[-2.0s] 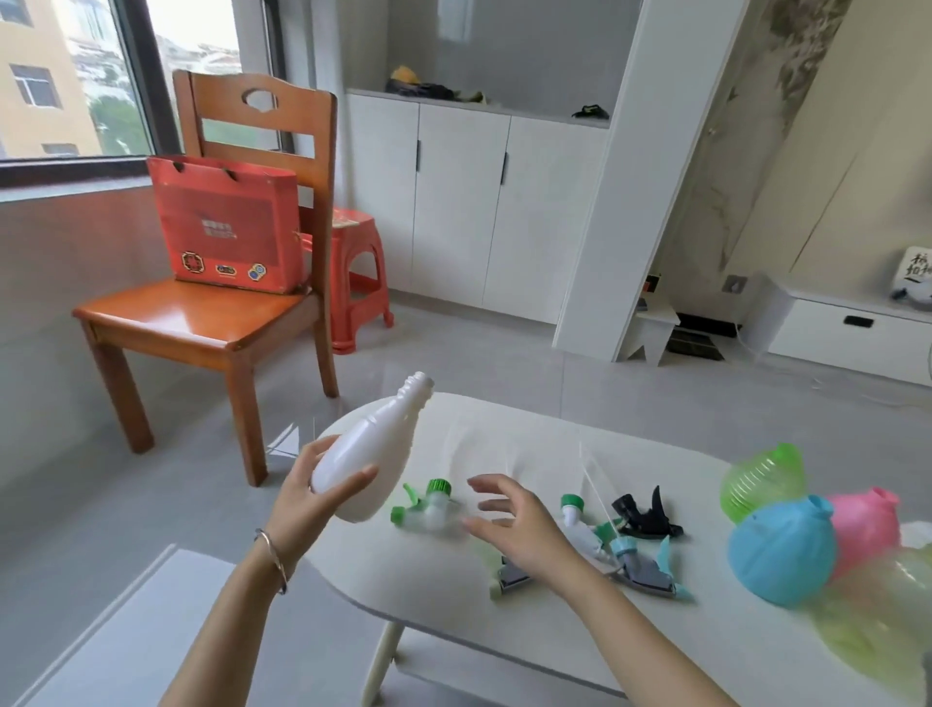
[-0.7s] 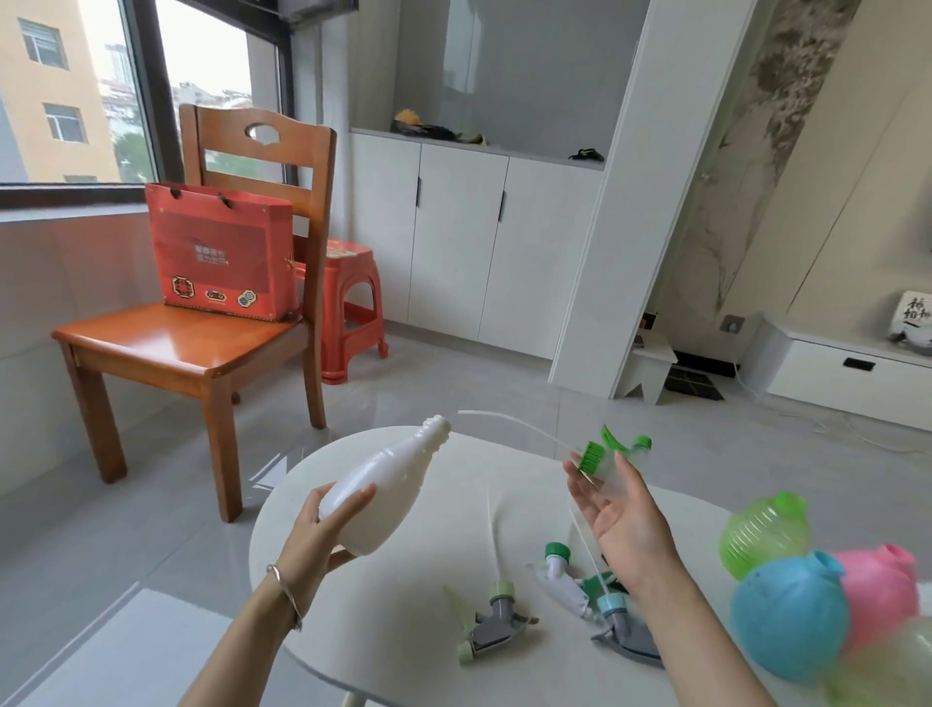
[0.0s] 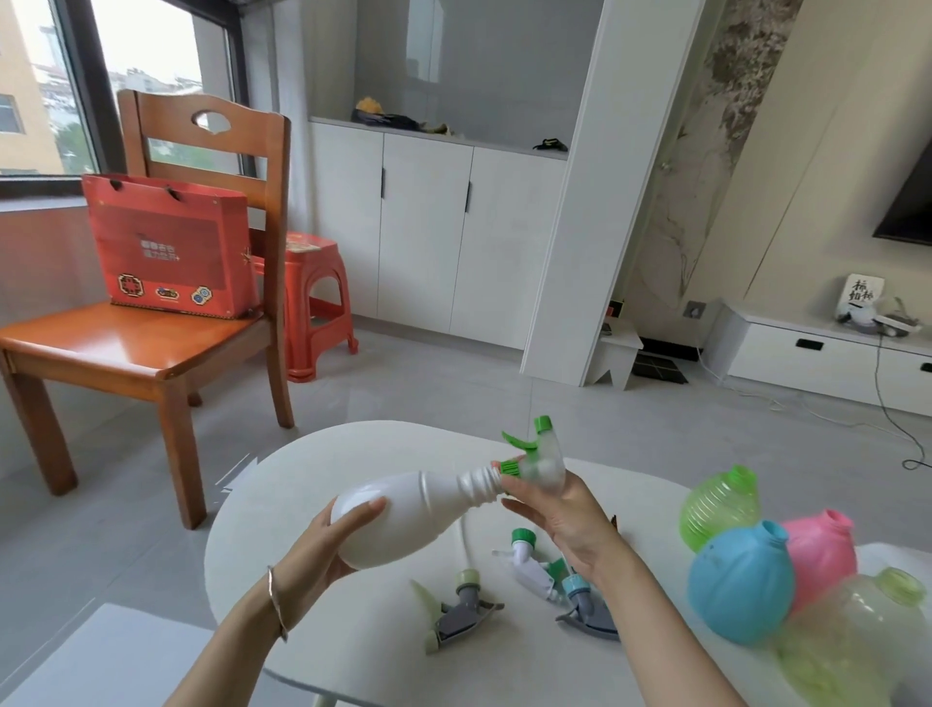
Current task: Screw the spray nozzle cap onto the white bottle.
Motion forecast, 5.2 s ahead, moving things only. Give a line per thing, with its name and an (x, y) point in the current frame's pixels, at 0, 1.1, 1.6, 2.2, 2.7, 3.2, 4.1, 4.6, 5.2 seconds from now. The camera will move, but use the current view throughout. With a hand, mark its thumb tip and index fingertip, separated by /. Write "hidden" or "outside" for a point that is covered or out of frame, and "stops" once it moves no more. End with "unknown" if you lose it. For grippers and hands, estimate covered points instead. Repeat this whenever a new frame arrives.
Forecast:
white bottle: (408, 515) (431, 496) (448, 510) (459, 547) (455, 539) (449, 554) (410, 551) (319, 469) (309, 430)
clear spray nozzle with green collar: (539, 458) (556, 457) (561, 447) (542, 436) (533, 432) (520, 429) (456, 417) (335, 352) (315, 350)
left hand: (382, 510)/(392, 488) (384, 473)/(414, 479) (429, 538)/(421, 479) (457, 556)/(461, 525) (452, 538)/(457, 512) (437, 523)/(464, 529) (403, 524)/(424, 510) (303, 447)/(328, 446) (297, 426)/(306, 405)
right hand: (505, 479)/(500, 467) (526, 475)/(517, 467) (535, 467)/(531, 459) (529, 449)/(508, 447) (523, 445)/(501, 445) (511, 442)/(482, 442) (461, 451)/(435, 452) (312, 494)/(329, 465) (300, 455)/(322, 413)

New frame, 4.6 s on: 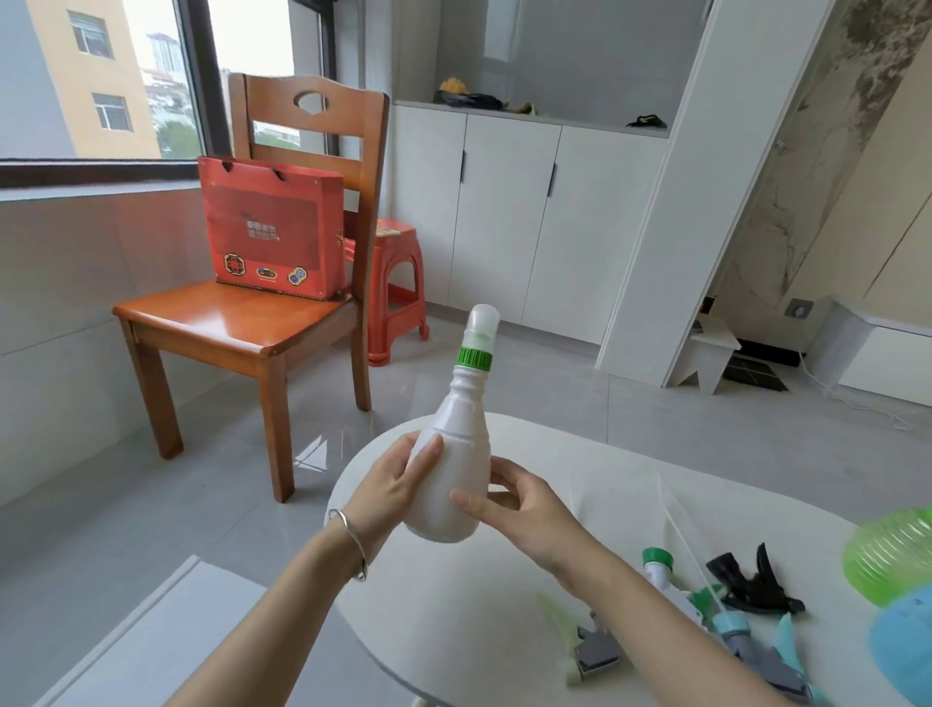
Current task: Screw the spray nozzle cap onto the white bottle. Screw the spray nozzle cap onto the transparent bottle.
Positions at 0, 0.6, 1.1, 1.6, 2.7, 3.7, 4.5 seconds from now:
white bottle: (451, 464) (419, 417) stops
clear spray nozzle with green collar: (479, 335) (430, 333) stops
transparent yellowish bottle: outside outside outside outside outside (725, 563) (532, 491)
grey spray nozzle with pale yellow trigger: (594, 649) (594, 649) (594, 649) (594, 649) (594, 649) (594, 649) (583, 619)
left hand: (439, 438)/(454, 438) (409, 413)/(413, 391) (411, 411)/(415, 390) (403, 465)/(388, 437) outside (769, 638)/(715, 533) (554, 532)/(521, 470)
right hand: (451, 491)/(458, 459) (410, 443)/(430, 400) (412, 442)/(437, 402) (520, 454)/(545, 400) outside (811, 559)/(803, 516) (596, 626)/(589, 605)

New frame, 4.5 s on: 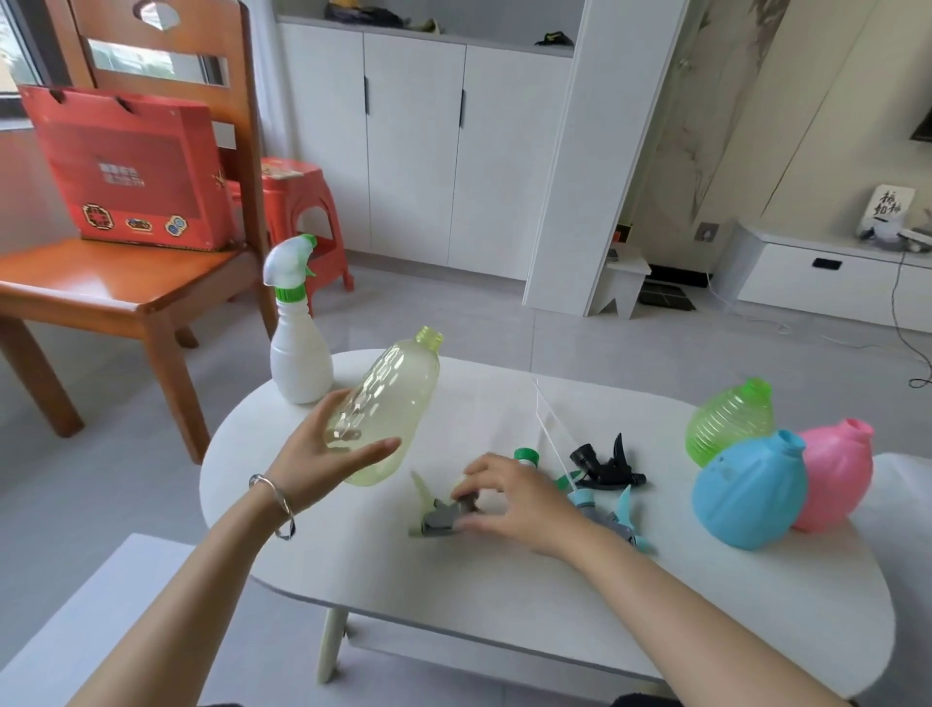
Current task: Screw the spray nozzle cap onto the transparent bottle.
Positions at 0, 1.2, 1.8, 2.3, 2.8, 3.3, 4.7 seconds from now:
transparent yellowish bottle: (386, 408) (367, 411) (386, 421) (386, 428) (412, 436) (425, 417) (457, 435)
grey spray nozzle with pale yellow trigger: (446, 515) (480, 403) (611, 332) (623, 313) (582, 344) (558, 362) (575, 389)
left hand: (396, 440)/(373, 390) (381, 444)/(355, 391) (394, 464)/(366, 408) (394, 470)/(360, 419) (409, 480)/(393, 413) (401, 412)/(406, 395) (440, 451)/(399, 380)
right hand: (453, 517)/(450, 502) (473, 411)/(470, 419) (622, 322)/(603, 323) (638, 308)/(614, 304) (592, 333)/(572, 337) (521, 392)/(518, 378) (536, 402)/(539, 404)

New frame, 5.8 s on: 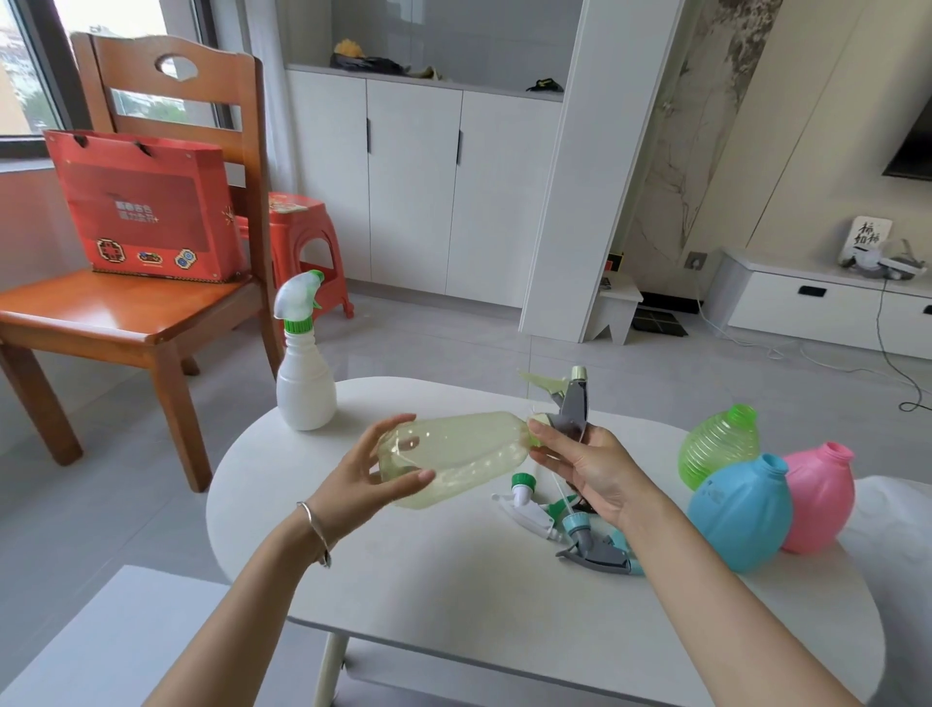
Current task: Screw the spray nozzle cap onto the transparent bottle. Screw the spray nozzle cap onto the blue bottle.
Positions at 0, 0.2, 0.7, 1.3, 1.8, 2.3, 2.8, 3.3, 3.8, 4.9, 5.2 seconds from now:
transparent yellowish bottle: (451, 456) (456, 473) (454, 491) (444, 484) (386, 424) (373, 384) (361, 386) stops
grey spray nozzle with pale yellow trigger: (569, 407) (552, 391) (523, 374) (519, 370) (416, 305) (395, 297) (372, 311) (373, 311) (375, 311) (365, 307) (365, 307)
left hand: (433, 476)/(420, 421) (458, 494)/(434, 428) (455, 482)/(471, 469) (454, 492)/(453, 450) (339, 402)/(381, 389) (299, 371)/(270, 355) (318, 376)/(298, 354) (321, 377)/(303, 355) (322, 379)/(301, 358) (612, 409)/(568, 365) (716, 493)/(661, 439)
right hand: (530, 425)/(533, 423) (514, 411)/(534, 417) (508, 392)/(485, 379) (489, 392)/(480, 387) (373, 442)/(410, 389) (353, 404)/(389, 361) (341, 411)/(374, 370) (340, 413)/(376, 369) (339, 412)/(380, 367) (726, 420)/(767, 358) (770, 478)/(800, 442)

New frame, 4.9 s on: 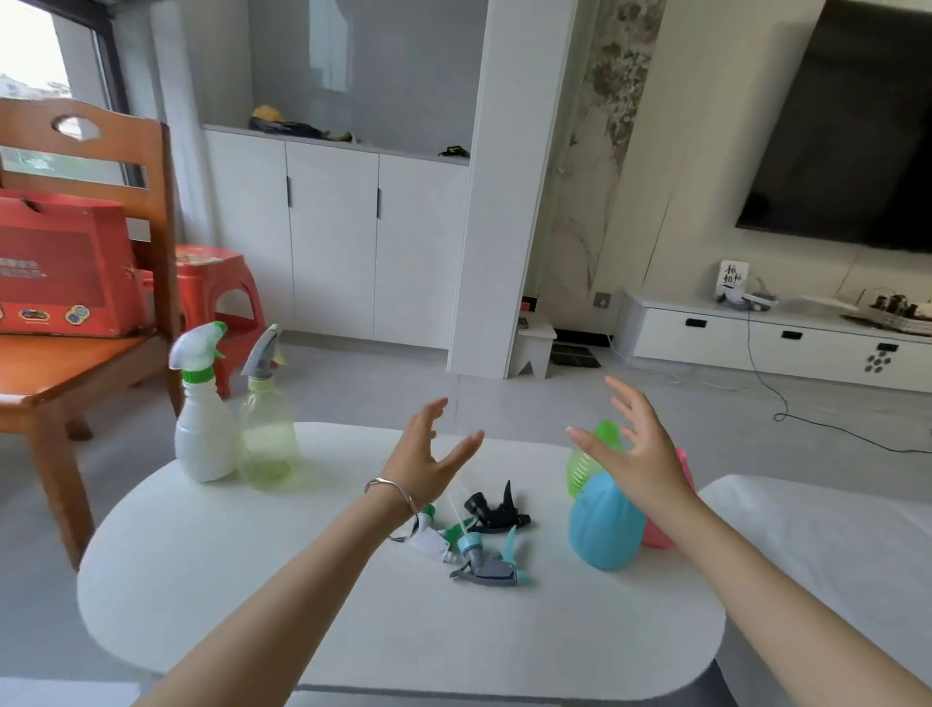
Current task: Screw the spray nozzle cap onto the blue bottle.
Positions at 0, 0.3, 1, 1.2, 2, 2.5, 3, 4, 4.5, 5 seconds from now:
blue bottle: (606, 522) (606, 522) (580, 502) (546, 499) (376, 496) (353, 488) (352, 495) (395, 516) (409, 527) (417, 502)
grey spray nozzle with blue trigger: (489, 564) (489, 564) (489, 564) (489, 564) (484, 558) (524, 474) (532, 473) (494, 463) (499, 471) (508, 472)
left hand: (479, 431)/(448, 396) (579, 498)/(540, 457) (605, 527)/(582, 465) (565, 526)/(547, 454) (373, 507)/(361, 482) (340, 486)/(344, 471) (329, 488)/(338, 477) (356, 485)/(397, 515) (362, 494)/(399, 526) (368, 491)/(390, 507)
right hand: (567, 432)/(598, 379) (618, 480)/(642, 447) (609, 488)/(605, 486) (571, 486)/(563, 472) (477, 582)/(475, 528) (535, 460)/(514, 460) (522, 458)/(519, 468) (467, 468)/(461, 452) (457, 471)/(456, 463) (471, 466)/(469, 463)

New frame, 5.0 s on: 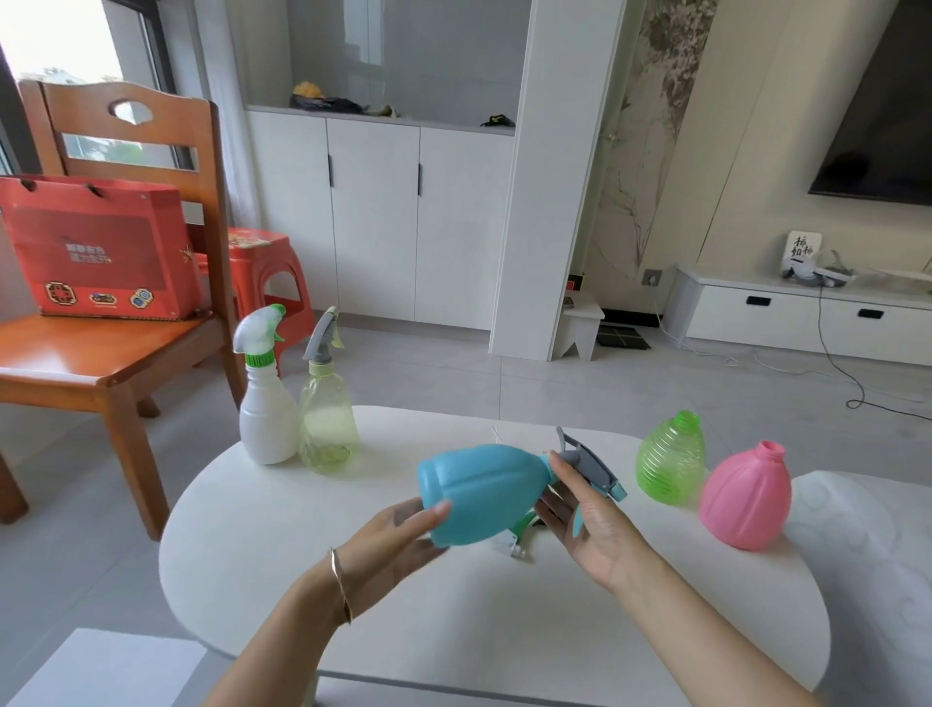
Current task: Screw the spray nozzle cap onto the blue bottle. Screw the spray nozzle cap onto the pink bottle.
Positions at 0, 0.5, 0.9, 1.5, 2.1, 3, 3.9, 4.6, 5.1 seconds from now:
blue bottle: (482, 493) (474, 515) (485, 525) (470, 524) (350, 456) (216, 474) stops
grey spray nozzle with blue trigger: (585, 466) (576, 452) (569, 435) (547, 429) (400, 369) (217, 389) (226, 385) (213, 384) (213, 384)
left hand: (441, 484)/(458, 498) (434, 474)/(479, 508) (459, 498)/(507, 526) (444, 524)/(473, 529) (332, 465)/(327, 434) (197, 474)/(191, 442) (205, 466)/(191, 438) (144, 427)/(138, 393) (424, 413)/(425, 398)
right hand: (547, 460)/(541, 455) (542, 453)/(526, 449) (543, 444)/(521, 437) (515, 442)/(500, 441) (365, 458)/(377, 443) (215, 487)/(236, 435) (215, 482)/(242, 430) (282, 451)/(304, 404) (524, 397)/(527, 361)

